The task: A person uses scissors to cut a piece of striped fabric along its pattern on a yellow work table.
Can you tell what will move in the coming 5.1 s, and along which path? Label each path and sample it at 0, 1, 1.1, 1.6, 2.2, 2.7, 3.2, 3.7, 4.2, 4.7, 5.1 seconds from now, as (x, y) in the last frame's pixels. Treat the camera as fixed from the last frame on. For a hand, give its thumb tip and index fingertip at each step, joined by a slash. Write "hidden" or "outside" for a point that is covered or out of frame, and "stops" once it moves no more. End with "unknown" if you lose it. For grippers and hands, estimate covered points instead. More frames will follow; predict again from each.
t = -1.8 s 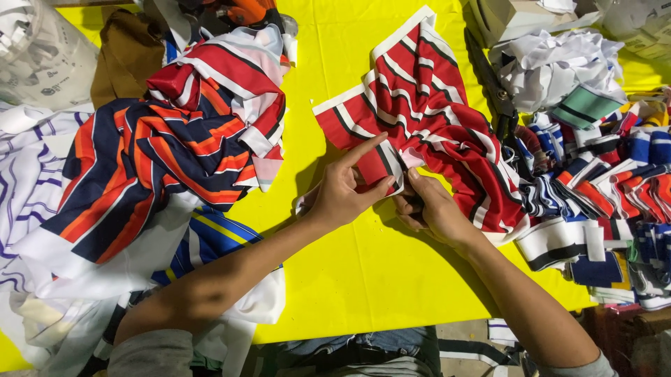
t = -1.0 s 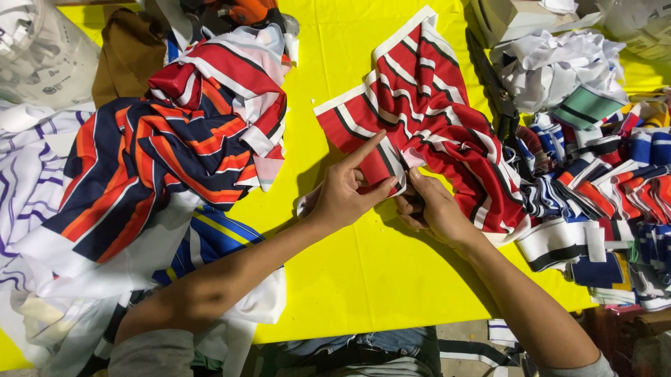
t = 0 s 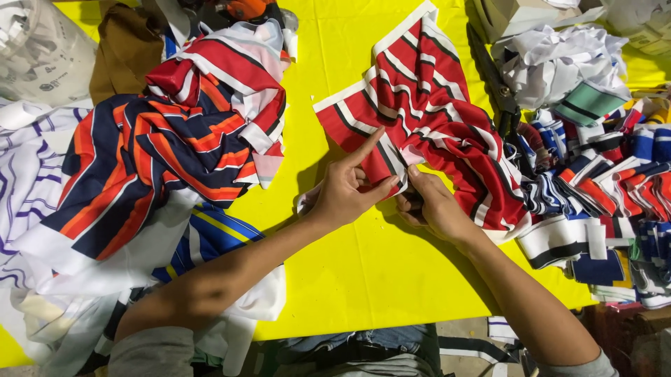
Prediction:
small black scissors (thread snips): (408, 177) (410, 179) (411, 179) (411, 180) (411, 180) (412, 181) (413, 181) (413, 181) (413, 182) (409, 172) (438, 144)
left hand: (397, 188)/(387, 133) (400, 191)/(391, 132) (398, 191)/(390, 138) (401, 191)/(393, 135) (400, 195)/(395, 141) (398, 195)/(393, 141) (398, 196)/(394, 141) (399, 196)/(394, 142) (398, 198)/(395, 143) (395, 181)/(386, 125) (361, 145)/(356, 112)
right hand: (416, 168)/(402, 196) (415, 164)/(404, 196) (417, 166)/(405, 196) (416, 166)/(404, 197) (417, 164)/(409, 196) (415, 164)/(410, 196) (415, 164)/(404, 195) (416, 163)/(403, 196) (415, 164)/(407, 198) (415, 165)/(408, 198) (439, 144)/(425, 162)

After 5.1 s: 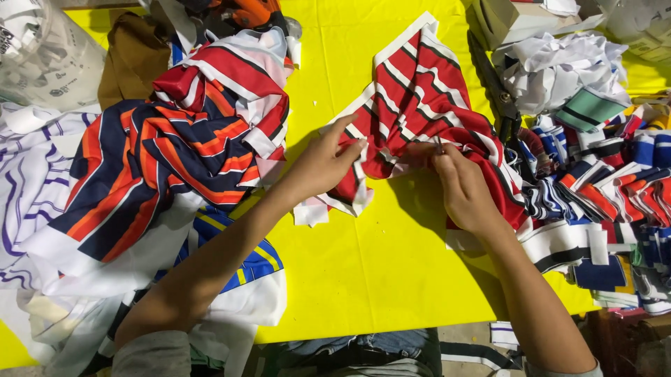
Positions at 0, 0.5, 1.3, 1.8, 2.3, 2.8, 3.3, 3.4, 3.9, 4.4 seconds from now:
small black scissors (thread snips): (439, 150) (479, 139) (434, 146) (422, 171) (420, 182) (416, 194) (409, 187) stops
left hand: (363, 150)/(358, 118) (383, 188)/(379, 133) (388, 173)/(363, 150) (378, 178)/(375, 169) (369, 179)/(379, 148) (375, 176)/(377, 162) (387, 178)/(383, 174) (384, 179)/(381, 174) (389, 183)/(389, 167) (388, 184)/(388, 168)
right hand: (440, 150)/(427, 167) (473, 150)/(494, 170) (425, 152)/(430, 166) (419, 176)/(417, 196) (423, 170)/(422, 203) (424, 189)/(423, 211) (411, 177)/(410, 210) (413, 177)/(408, 208) (413, 182)/(413, 207) (411, 184)/(410, 207)

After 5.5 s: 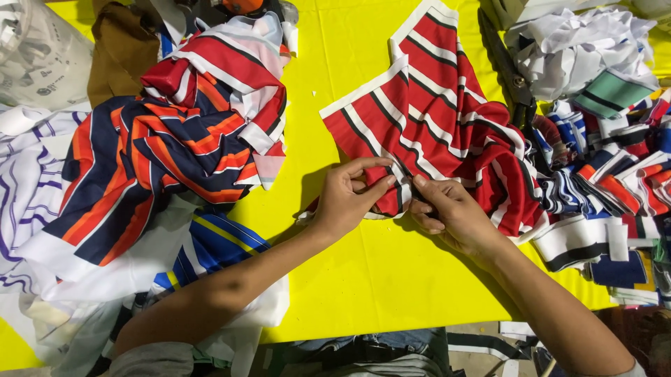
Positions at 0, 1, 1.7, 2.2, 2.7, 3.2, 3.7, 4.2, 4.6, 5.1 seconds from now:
left hand: (392, 181)/(391, 162) (389, 177)/(387, 158) (389, 180)/(387, 160) (388, 181)/(385, 159) (383, 189)/(383, 151) (390, 195)/(387, 153) stops

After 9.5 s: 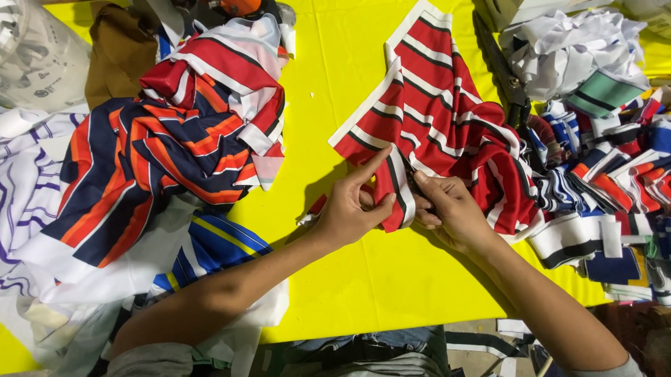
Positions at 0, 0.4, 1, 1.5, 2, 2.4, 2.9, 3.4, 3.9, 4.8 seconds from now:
small black scissors (thread snips): (414, 182) (418, 169) (447, 155) (441, 146) (434, 159) (424, 165) (423, 167) (411, 189) (412, 191) (409, 177)
left hand: (392, 203)/(392, 151) (363, 168)/(359, 126) (377, 177)/(371, 147) (380, 162)/(365, 134) (375, 168)/(361, 164) (369, 168)/(365, 155) (371, 164)/(374, 133) (377, 168)/(378, 153) (384, 163)/(380, 143) (381, 159)/(377, 136)
right hand: (417, 174)/(416, 201) (429, 166)/(429, 198) (445, 148)/(427, 153) (440, 156)/(426, 154) (422, 165)/(424, 172) (414, 172)/(417, 171) (413, 174)/(415, 176) (412, 175)/(417, 213) (410, 174)/(404, 201) (417, 170)/(424, 198)

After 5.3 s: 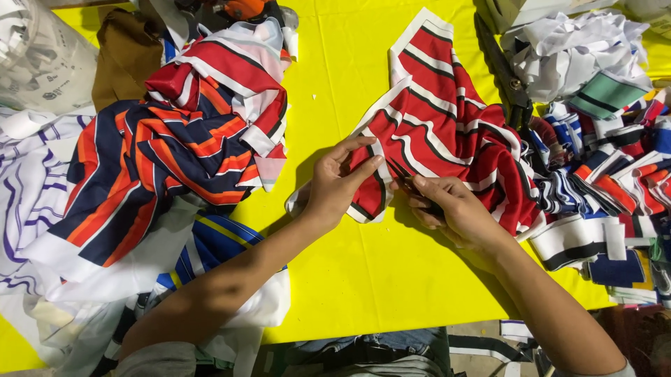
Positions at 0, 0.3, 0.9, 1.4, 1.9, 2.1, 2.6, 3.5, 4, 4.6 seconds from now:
left hand: (383, 159)/(376, 136) (388, 166)/(379, 142) (384, 170)/(382, 146) (386, 171)/(381, 143) (388, 172)/(383, 142) (389, 172)/(381, 139) (390, 177)/(376, 136) stops
right hand: (416, 178)/(422, 205) (414, 173)/(419, 203) (412, 180)/(412, 204) (411, 181)/(410, 203) (411, 182)/(406, 201) (412, 182)/(407, 203) (413, 180)/(409, 204) (413, 182)/(412, 204) stops

